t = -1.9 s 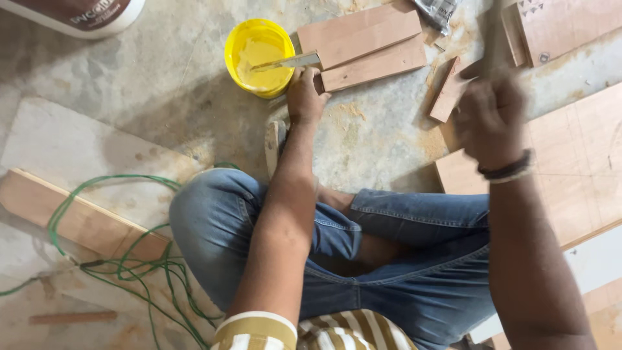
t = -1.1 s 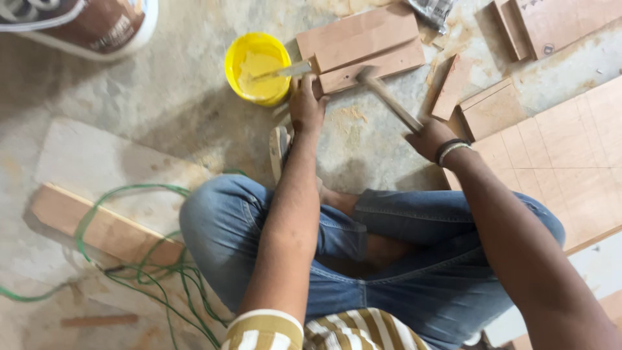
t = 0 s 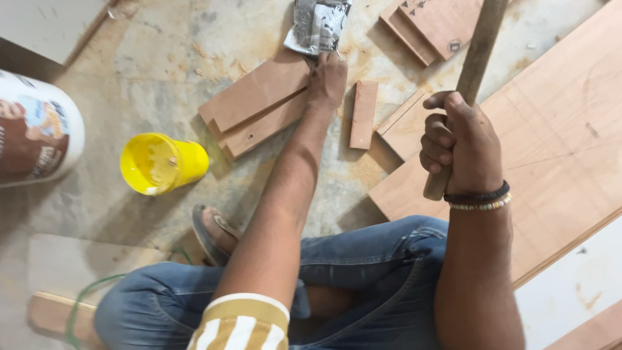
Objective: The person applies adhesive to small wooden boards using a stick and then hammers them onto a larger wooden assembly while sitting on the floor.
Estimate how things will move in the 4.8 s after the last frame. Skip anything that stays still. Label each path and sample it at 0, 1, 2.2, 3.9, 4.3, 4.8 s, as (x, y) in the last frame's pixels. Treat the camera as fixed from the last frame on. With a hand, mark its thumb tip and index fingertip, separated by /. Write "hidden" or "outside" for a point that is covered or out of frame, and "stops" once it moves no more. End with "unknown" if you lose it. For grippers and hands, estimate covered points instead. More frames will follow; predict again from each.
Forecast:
hammer with wooden handle: (479, 53) (280, 138) (279, 151) (313, 105) (281, 95) (275, 130)
wooden board with nailed strip: (260, 104) (260, 104) (260, 104) (254, 86) (261, 85) (255, 90)
left hand: (342, 72)/(342, 71) (250, 122)/(243, 120) (267, 112)/(263, 109) (264, 127)/(237, 110) (270, 121)/(242, 103) (270, 120)/(250, 105)
right hand: (457, 102)/(433, 108) (293, 200)/(291, 187) (292, 197)/(296, 190) (258, 195)/(250, 171) (279, 180)/(272, 168) (279, 191)/(279, 183)

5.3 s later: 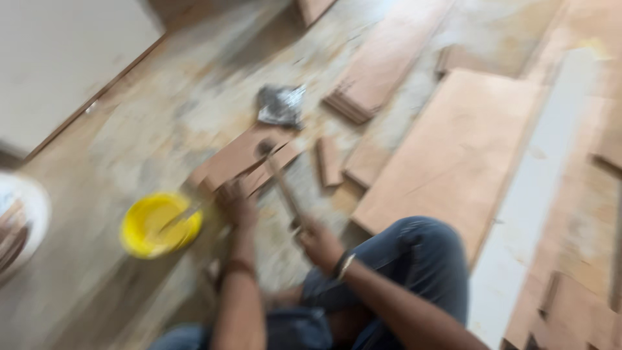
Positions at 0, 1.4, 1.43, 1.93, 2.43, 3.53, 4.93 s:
hammer with wooden handle: (284, 188) (271, 203) (276, 200) (271, 210) (282, 205) (278, 211) (320, 157)
right hand: (302, 235)/(296, 230) (286, 223)/(284, 223) (285, 226)/(283, 224) (282, 232)/(281, 232) (297, 227)/(301, 226) (288, 225)/(292, 226) (341, 187)/(342, 187)

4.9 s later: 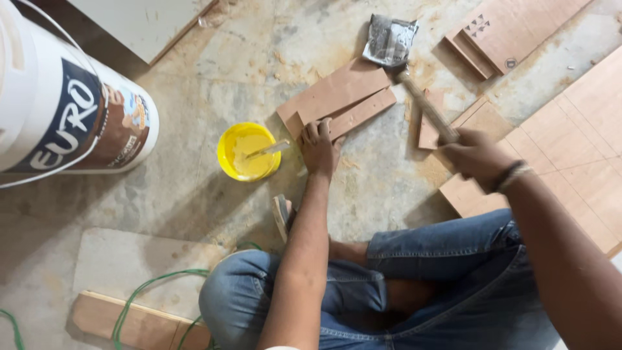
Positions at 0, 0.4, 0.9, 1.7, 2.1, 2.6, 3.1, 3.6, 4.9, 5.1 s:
hammer with wooden handle: (428, 109) (502, 104) (487, 123) stops
wooden board with nailed strip: (336, 102) (349, 117) (395, 161) (380, 158) (384, 152) (385, 152) (384, 154) (382, 158) (365, 151) (371, 146)
long wooden strip: (343, 96) (343, 112) (385, 152) (376, 156) (379, 151) (384, 153) (384, 156) (385, 153) (363, 145) (368, 142)
left hand: (344, 137)/(329, 117) (361, 150)/(344, 135) (385, 173)/(363, 154) (362, 207)/(368, 162) (369, 207)/(371, 164) (368, 203)/(371, 169) (368, 206)/(370, 172) (365, 201)/(373, 171) (336, 168)/(304, 155) (342, 175)/(311, 169)
right hand: (442, 149)/(442, 149) (483, 133)/(498, 136) (416, 166)/(420, 167) (405, 125)/(406, 107) (401, 126)/(402, 112) (403, 120)/(406, 121) (404, 124)/(402, 123) (397, 132)/(410, 117) (397, 134)/(422, 124) (408, 119)/(421, 106)

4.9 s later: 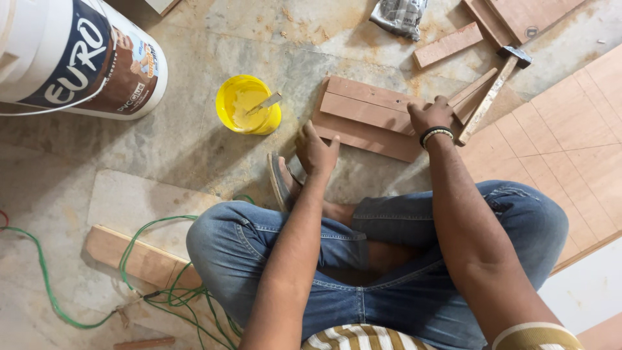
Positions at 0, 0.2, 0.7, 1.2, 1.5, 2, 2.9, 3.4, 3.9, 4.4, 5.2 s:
wooden board with nailed strip: (369, 119) (377, 114) (385, 113) (374, 96) stops
long wooden strip: (369, 113) (374, 110) (384, 112) (387, 123) (377, 123) (374, 123) (366, 108) (354, 99) (361, 99) stops
glue stick applicator: (264, 104) (264, 104) (264, 104) (264, 104) (264, 104) (264, 104) (264, 104) (264, 104) (281, 94) (271, 87) (282, 105)
left hand: (339, 133)/(308, 117) (346, 142)/(315, 133) (350, 142)/(327, 120) (345, 149)/(331, 133) (338, 145)/(327, 133) (335, 143)/(328, 136) (337, 124)/(320, 122) (331, 112)/(314, 104) (322, 105)/(287, 123) (309, 103)/(295, 120) (230, 75)/(253, 94)
right hand: (409, 105)/(439, 97) (422, 89)/(440, 77) (427, 107)/(425, 103) (419, 122)/(430, 109) (421, 123)/(421, 101) (421, 125)/(421, 99) (415, 111)/(422, 85) (393, 99)/(406, 76) (277, 94)/(285, 80) (270, 74)/(270, 71) (284, 104)/(283, 100)

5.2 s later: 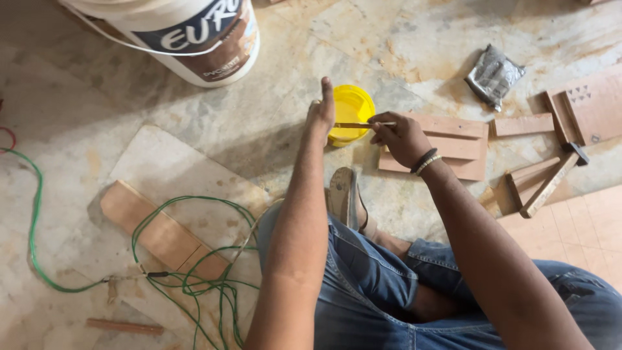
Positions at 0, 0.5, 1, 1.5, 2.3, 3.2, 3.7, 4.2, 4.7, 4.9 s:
glue stick applicator: (358, 125) (382, 143) (381, 137) (457, 116) (415, 169) (418, 170) (429, 169) (439, 171) (451, 164) (455, 169)
left hand: (324, 78)/(320, 103) (320, 83)/(308, 103) (338, 85)/(324, 106) (348, 104)/(321, 123) (388, 175)/(377, 153) (389, 169)/(376, 146) stops
right hand: (375, 125)/(371, 121) (425, 156)/(419, 151) (416, 174)/(414, 168) (466, 176)/(457, 170) (438, 198)/(440, 202) (442, 200)/(436, 198) (450, 201)/(439, 203) (454, 205)/(444, 209) (457, 193)/(448, 213) (459, 195)/(449, 215)

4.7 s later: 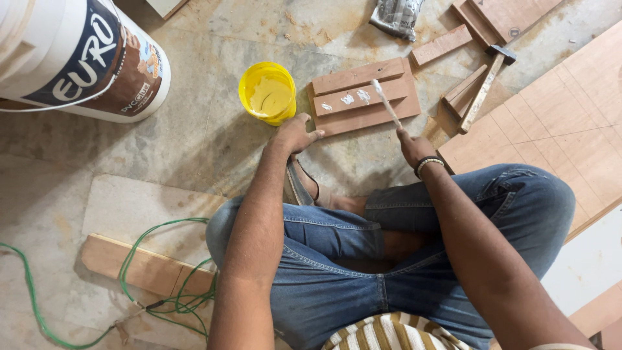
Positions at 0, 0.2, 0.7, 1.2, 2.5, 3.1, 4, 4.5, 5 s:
long wooden strip: (361, 97) (361, 97) (361, 97) (361, 97) (356, 101) (354, 116) (352, 123) (354, 126) (344, 123)
glue stick applicator: (388, 105) (395, 108) (405, 103) (393, 112) (271, 73) stops
left hand: (323, 135)/(306, 116) (323, 136)/(306, 117) (322, 136)/(306, 117) (323, 135)/(306, 116) (334, 143)/(312, 110) (328, 135)/(302, 122) (326, 143)/(307, 122) (326, 150)/(303, 116) (311, 145)/(293, 122)
right hand: (400, 130)/(404, 151) (405, 131)/(407, 152) (412, 127)/(410, 142) (401, 138)/(404, 144) (396, 105)/(411, 88) (392, 111)/(405, 108) (390, 118)/(404, 116) (400, 123)/(405, 114) (389, 128)/(389, 101)

